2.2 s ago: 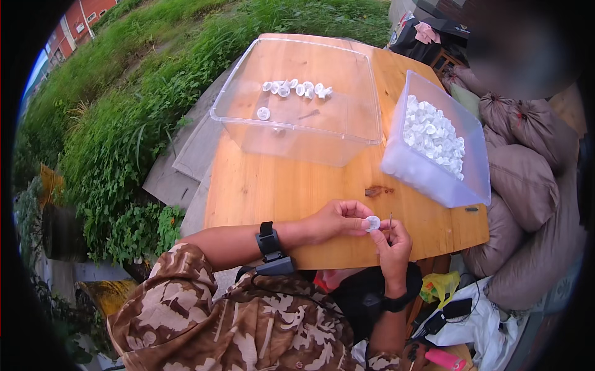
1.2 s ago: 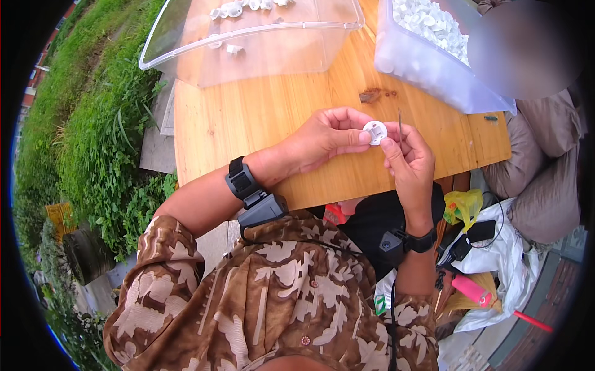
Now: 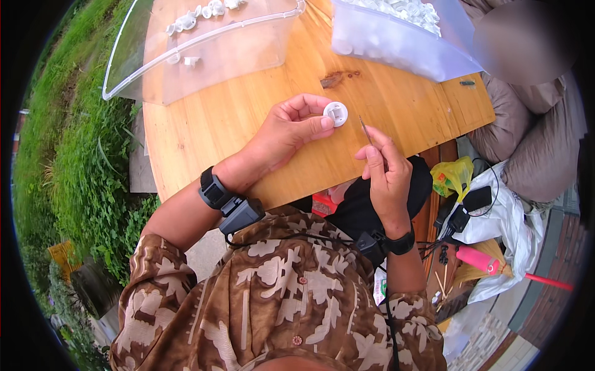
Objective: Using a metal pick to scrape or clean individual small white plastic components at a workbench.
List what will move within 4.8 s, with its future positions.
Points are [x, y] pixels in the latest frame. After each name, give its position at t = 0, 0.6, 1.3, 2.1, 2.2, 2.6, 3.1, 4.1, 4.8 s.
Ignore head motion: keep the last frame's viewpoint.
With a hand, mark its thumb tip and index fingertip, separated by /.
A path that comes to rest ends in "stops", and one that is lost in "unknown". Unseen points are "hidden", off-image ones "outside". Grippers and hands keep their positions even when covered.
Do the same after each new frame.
small round white plastic component: [336, 114] [343, 120] [342, 122] [343, 120] [343, 120] [343, 120] [343, 120] [343, 122] [346, 125]
thin metal pick: [370, 140] [360, 130] stops
left hand: [327, 119]/[331, 106] [334, 127]/[340, 114] [335, 130]/[341, 116] [335, 128]/[340, 114] [335, 127]/[340, 114] [336, 127]/[341, 114] [335, 127]/[340, 113] [334, 129]/[340, 117] [336, 129]/[344, 119]
right hand: [371, 147]/[364, 132] [372, 151]/[362, 125] [366, 151]/[360, 127] [367, 153]/[359, 129] [368, 152]/[360, 128] [367, 151]/[358, 128] [367, 152]/[359, 127] [367, 154]/[357, 129] [382, 161]/[364, 129]

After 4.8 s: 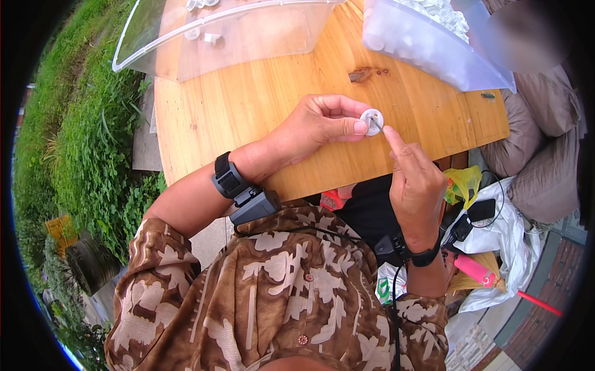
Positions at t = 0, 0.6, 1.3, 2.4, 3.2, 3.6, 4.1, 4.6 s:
thin metal pick: [384, 132] [383, 131] [385, 132] [385, 133] [385, 133] [384, 134] [376, 130] [398, 116]
right hand: [404, 161]/[391, 128] [402, 162]/[389, 127] [405, 161]/[392, 129] [407, 161]/[392, 128] [405, 162]/[393, 130] [403, 164]/[394, 134] [397, 152]/[392, 136] [393, 125]/[398, 100]

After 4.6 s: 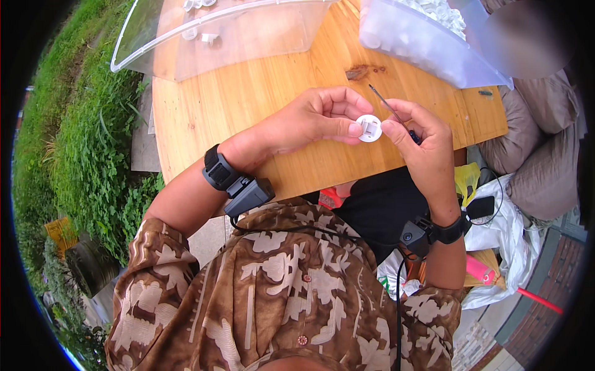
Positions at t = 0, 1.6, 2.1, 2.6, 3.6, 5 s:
small round white plastic component: [368, 128] [361, 109] [361, 108] [361, 109] hidden [363, 110]
thin metal pick: [395, 113] [380, 115] [376, 114] [371, 112] [380, 115] [382, 120]
left hand: [361, 124]/[370, 116] [355, 114]/[362, 105] stops
right hand: [390, 123]/[394, 97] [401, 141]/[392, 115] [394, 139]/[387, 116] [400, 143]/[385, 114] [407, 144]/[390, 113] [410, 151]/[393, 119]

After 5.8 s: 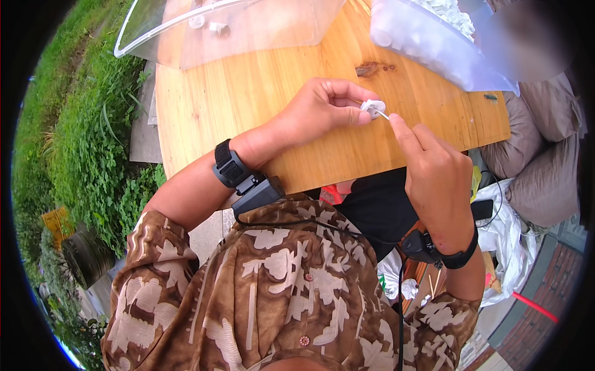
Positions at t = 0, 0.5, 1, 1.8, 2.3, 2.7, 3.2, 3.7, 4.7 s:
thin metal pick: [389, 119] [389, 112] [388, 114] [385, 120] [401, 125] [395, 124] [392, 123] [389, 124] [395, 126]
left hand: [368, 120]/[374, 104] [368, 116]/[374, 100] [369, 116]/[374, 100] [369, 117]/[375, 105] [368, 110]/[375, 96] [370, 112]/[378, 90] stops
right hand: [419, 151]/[398, 117] [414, 145]/[401, 113] [413, 147]/[402, 116] [412, 149]/[398, 117] [413, 149]/[404, 117] [405, 147]/[398, 118] [403, 149]/[396, 119] [402, 155]/[395, 120] [403, 148]/[397, 121]

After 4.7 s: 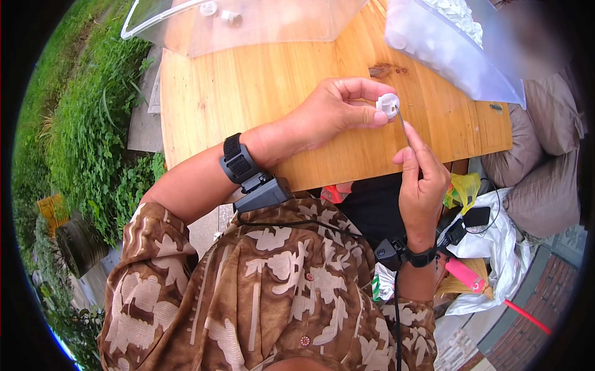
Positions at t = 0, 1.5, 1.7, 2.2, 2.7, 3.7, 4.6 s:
thin metal pick: [404, 129] [397, 125] [392, 126] [398, 128] stops
left hand: [383, 116]/[390, 94] [381, 121]/[386, 100] stops
right hand: [411, 151]/[407, 124] [417, 162]/[403, 123] [413, 163]/[401, 127] [416, 161]/[406, 127] stops

